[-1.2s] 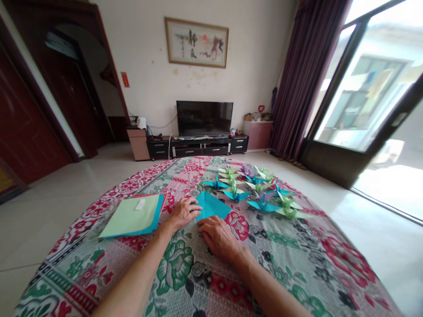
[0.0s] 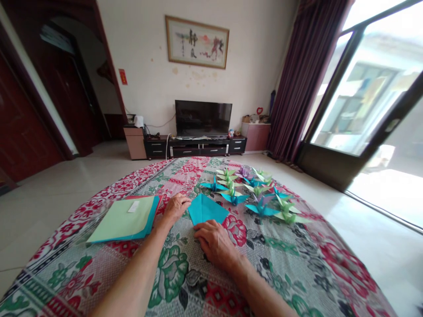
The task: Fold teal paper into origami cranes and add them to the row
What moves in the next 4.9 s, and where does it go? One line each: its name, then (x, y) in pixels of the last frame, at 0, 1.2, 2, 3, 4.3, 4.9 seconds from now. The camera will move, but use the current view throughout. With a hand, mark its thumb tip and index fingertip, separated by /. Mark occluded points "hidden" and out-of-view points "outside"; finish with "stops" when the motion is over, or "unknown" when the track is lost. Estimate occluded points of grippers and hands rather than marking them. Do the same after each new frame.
teal origami paper: (206, 210) (204, 225) (208, 220) (209, 216) (208, 215) (203, 220)
left hand: (189, 203)/(191, 203) (191, 219)/(198, 219) (196, 223)/(201, 226) (204, 226)/(208, 218) (204, 225)/(207, 221) (187, 222)/(191, 224)
right hand: (200, 238)/(195, 241) (209, 254)/(206, 232) (223, 226)/(218, 229) (217, 221)/(217, 224) (212, 220)/(209, 217) (210, 221)/(208, 219)

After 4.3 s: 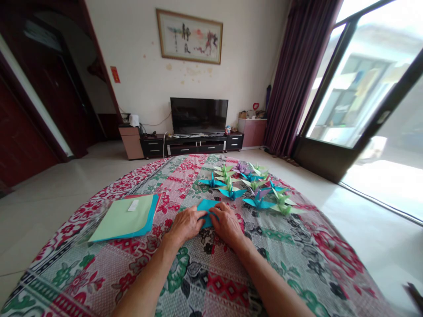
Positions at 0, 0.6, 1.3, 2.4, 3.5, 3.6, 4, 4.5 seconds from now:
teal origami paper: (207, 210) (202, 215) stops
left hand: (203, 220)/(206, 216) (186, 218)/(191, 219) (180, 228)/(188, 224) (183, 229)/(187, 228) (173, 235)/(186, 227) (172, 234)/(185, 227) (180, 233)/(185, 228) (176, 236)/(182, 230)

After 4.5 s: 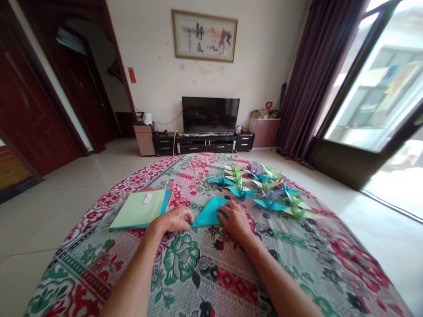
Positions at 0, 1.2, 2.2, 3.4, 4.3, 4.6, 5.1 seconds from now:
left hand: (187, 230)/(193, 225) (188, 228)/(186, 232) (192, 225)/(196, 226) (192, 225)/(200, 221) (192, 226)/(200, 222) (191, 226)/(200, 221) (190, 221)/(195, 220)
right hand: (220, 213)/(218, 210) (219, 213)/(219, 209) (219, 213)/(219, 210) (221, 213)/(222, 205) (208, 222)/(215, 214) stops

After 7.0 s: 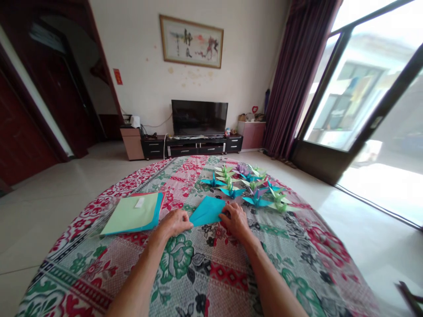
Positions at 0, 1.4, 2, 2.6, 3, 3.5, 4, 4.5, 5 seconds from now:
teal origami paper: (208, 211) (204, 220) (210, 215) (199, 202) (202, 203) (204, 209) stops
left hand: (190, 225)/(187, 227) (185, 217)/(196, 200) (190, 214)/(191, 213) (191, 210)/(196, 207) (187, 218)/(197, 213) (192, 224)/(201, 222) (186, 226)/(198, 217) (192, 213)/(190, 219) (192, 213)/(194, 211)
right hand: (221, 215)/(222, 213) (222, 213)/(217, 212) (224, 206)/(225, 207) (207, 216)/(202, 199) (208, 219)/(201, 215) (218, 228)/(210, 223) (216, 225)/(214, 227) (211, 221)/(214, 227) (211, 218)/(213, 226)

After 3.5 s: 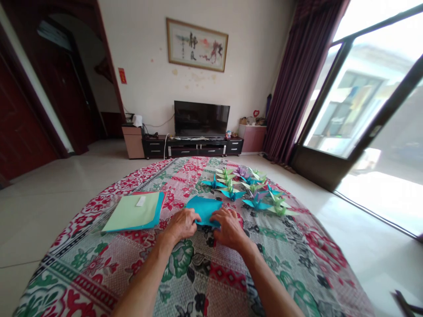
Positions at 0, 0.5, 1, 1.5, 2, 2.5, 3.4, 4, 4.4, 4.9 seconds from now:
left hand: (192, 224)/(201, 223) (186, 226)/(198, 218) (193, 213)/(190, 219) (193, 213)/(194, 211) (198, 215)/(195, 215) (198, 214)/(195, 207) (200, 216)/(200, 208) (202, 221)/(201, 208) (199, 215)/(196, 202) (198, 214)/(197, 206)
right hand: (218, 230)/(210, 224) (216, 226)/(213, 228) (212, 222)/(214, 228) (211, 219)/(212, 227) (209, 221)/(210, 228) (209, 237)/(203, 237) (217, 237)/(207, 240) (217, 241)/(204, 236) (212, 233)/(202, 228) (212, 234)/(200, 229)

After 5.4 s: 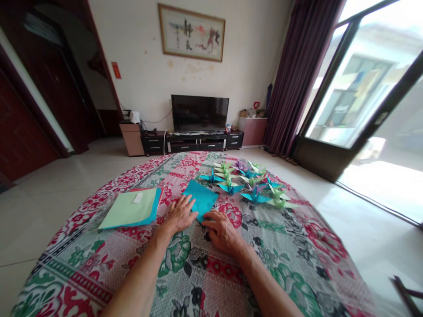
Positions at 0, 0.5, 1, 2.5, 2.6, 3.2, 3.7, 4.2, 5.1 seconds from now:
right hand: (211, 229)/(199, 226) (211, 231)/(199, 223) (209, 232)/(198, 224) (207, 217)/(197, 214) (206, 207)/(196, 202) (202, 200)/(197, 196) (198, 198)/(197, 197) (198, 202)/(194, 197) (195, 211)/(193, 197)

